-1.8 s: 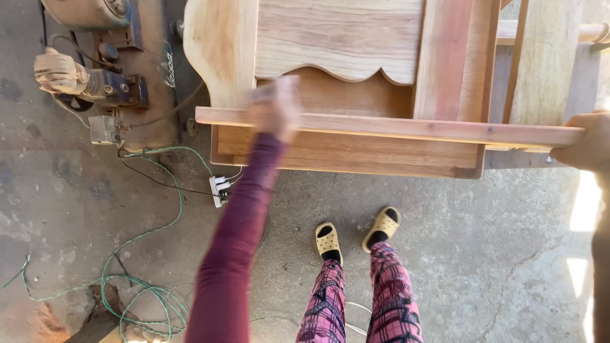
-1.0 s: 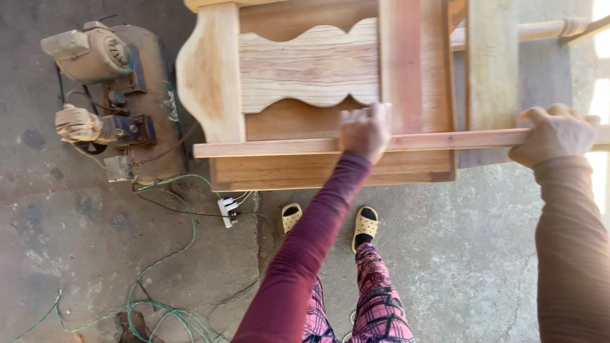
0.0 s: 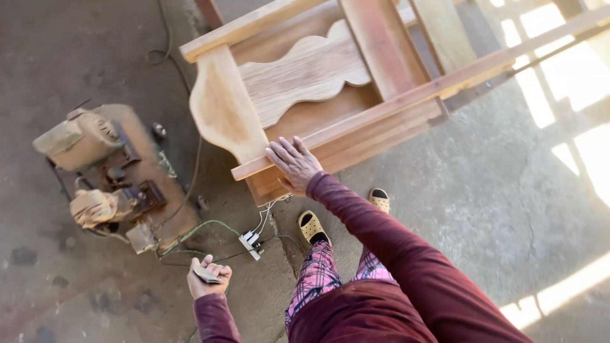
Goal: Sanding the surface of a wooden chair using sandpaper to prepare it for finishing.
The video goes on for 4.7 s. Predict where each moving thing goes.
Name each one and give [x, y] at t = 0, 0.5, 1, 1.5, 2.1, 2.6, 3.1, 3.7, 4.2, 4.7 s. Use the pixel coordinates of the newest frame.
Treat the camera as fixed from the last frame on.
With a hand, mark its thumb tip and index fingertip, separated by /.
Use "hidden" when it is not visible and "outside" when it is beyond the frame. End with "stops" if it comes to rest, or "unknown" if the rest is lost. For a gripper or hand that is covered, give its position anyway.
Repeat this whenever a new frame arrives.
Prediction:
folded dark sandpaper: [207, 276] [202, 235] [215, 181] [317, 132] [368, 110] [342, 120] [303, 132] [347, 116] [375, 108] [409, 96]
left hand: [193, 258]/[207, 258] [184, 211]/[208, 207] [200, 172]/[204, 163] [318, 135]/[322, 127] [371, 114]/[377, 109] [346, 126]/[354, 119] [309, 130]/[312, 131] [348, 118]/[354, 113] [378, 113]/[380, 105] [405, 110]/[410, 94]
right hand: [279, 180]/[268, 148] [321, 141]/[326, 116] [331, 131]/[337, 112] [422, 104]/[428, 83] [422, 109]/[437, 92] [437, 101]/[441, 92] [436, 100]/[438, 92] [437, 98]/[434, 89] stops

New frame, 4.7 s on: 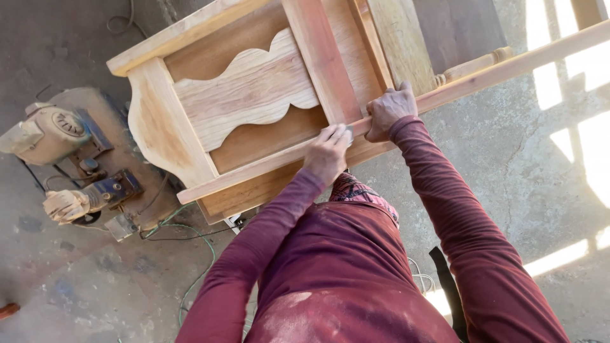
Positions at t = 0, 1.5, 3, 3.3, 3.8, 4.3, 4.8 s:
folded dark sandpaper: [343, 136] [309, 148] [183, 183] [177, 162] [179, 165] [157, 118] [149, 84]
left hand: [339, 151]/[343, 135] [313, 156]/[316, 151] [186, 188]/[184, 181] [182, 166]/[180, 159] [188, 174]/[187, 162] [165, 130]/[162, 113] [161, 96]/[157, 81]
right hand: [377, 134]/[378, 123] [371, 136]/[375, 127] [346, 156]/[362, 95] [306, 143]/[337, 100] [236, 122]/[250, 81] [223, 110]/[236, 66] [226, 108]/[240, 66]

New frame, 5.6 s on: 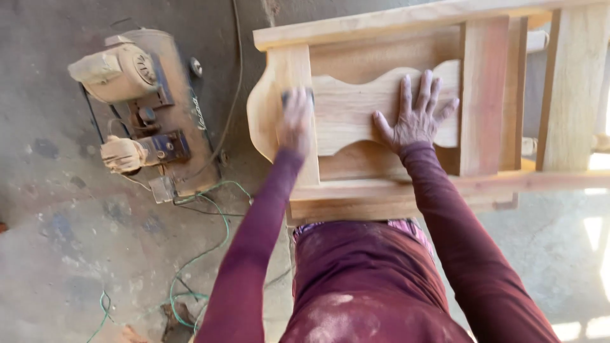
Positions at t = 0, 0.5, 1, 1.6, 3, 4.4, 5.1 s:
folded dark sandpaper: [297, 98] [297, 56] [292, 54] [294, 57] [290, 118] [256, 103] [263, 90]
left hand: [303, 114]/[307, 98] [306, 67]/[307, 53] [298, 65]/[301, 50] [301, 74]/[305, 57] [294, 129]/[301, 115] [259, 113]/[264, 101] [266, 102]/[268, 88]

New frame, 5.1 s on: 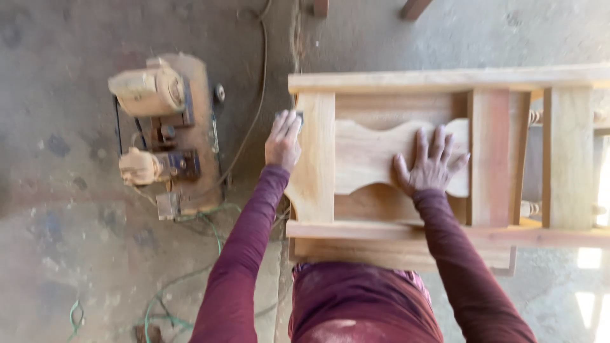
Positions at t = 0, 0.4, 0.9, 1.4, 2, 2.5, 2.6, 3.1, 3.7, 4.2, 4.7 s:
wooden chair: [491, 157] [491, 157] [491, 157] [501, 175] [505, 174] [513, 172] [515, 172] [502, 170] [515, 170] stops
folded dark sandpaper: [292, 119] [286, 119] [384, 204] [385, 222] [384, 222] [395, 223] [396, 224] [360, 196] [335, 198] [339, 158] [336, 129]
left hand: [293, 130]/[297, 118] [286, 135]/[295, 118] [382, 212]/[387, 202] [388, 221]/[385, 219] [388, 220]/[383, 225] [398, 219]/[394, 225] [400, 217]/[395, 222] [360, 201]/[358, 195] [343, 205]/[339, 192] [345, 162]/[347, 146] [342, 137]/[342, 127]
right hand: [396, 158]/[422, 129] [390, 155]/[420, 127] [396, 155]/[426, 127] [562, 200]/[565, 190] [580, 221]/[575, 232] [588, 224]/[584, 233] [586, 223]/[580, 229] [580, 222]/[595, 217] [393, 166]/[412, 136] [391, 165]/[411, 134] [390, 163]/[411, 134]

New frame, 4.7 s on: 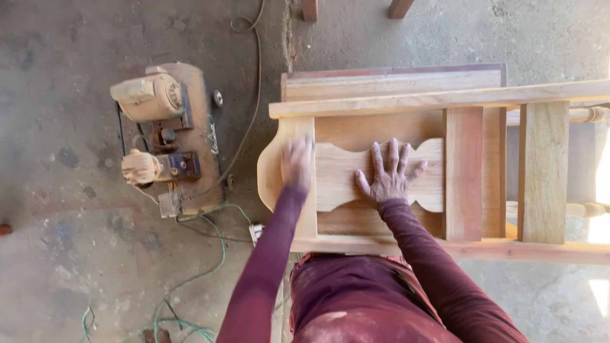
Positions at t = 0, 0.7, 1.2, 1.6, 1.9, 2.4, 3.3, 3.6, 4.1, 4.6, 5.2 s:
folded dark sandpaper: [303, 145] [305, 187] [307, 165] [303, 144] [301, 197] [308, 144] [290, 187] [289, 164] [288, 143] [287, 138] [268, 164]
left hand: [310, 152]/[309, 143] [312, 190]/[311, 177] [310, 171]/[313, 156] [310, 151]/[311, 142] [308, 202]/[309, 192] [307, 150]/[315, 139] [290, 195]/[294, 185] [288, 172]/[293, 157] [288, 148]/[291, 140] [283, 144]/[288, 135] [268, 169]/[271, 161]
right hand: [357, 174]/[375, 146] [355, 176]/[373, 146] [358, 175]/[377, 145] [357, 176]/[374, 146] [354, 179]/[370, 151] [332, 180]/[351, 155] [327, 173]/[351, 153] stops

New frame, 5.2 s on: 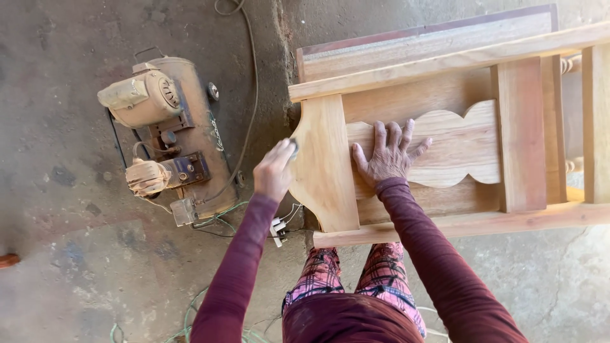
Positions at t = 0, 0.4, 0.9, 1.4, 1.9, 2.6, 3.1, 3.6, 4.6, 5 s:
folded dark sandpaper: [289, 149] [303, 126] [312, 119] [321, 112] [316, 123] [313, 120] [322, 108] [337, 115] [340, 169] [328, 189]
left hand: [290, 155]/[292, 145] [301, 131]/[303, 121] [311, 134]/[313, 112] [315, 127]/[323, 111] [312, 131]/[320, 118] [308, 128]/[316, 114] [318, 121]/[327, 104] [338, 123]/[342, 110] [343, 174]/[347, 164] [325, 198]/[334, 185]
right hand: [354, 148]/[380, 123] [355, 145]/[380, 123] [355, 147]/[379, 125] [356, 146]/[380, 124] [355, 146]/[378, 123] [354, 147]/[379, 124] [357, 146]/[380, 123] [358, 145]/[381, 122] [371, 142]/[377, 123] [370, 142]/[377, 124]

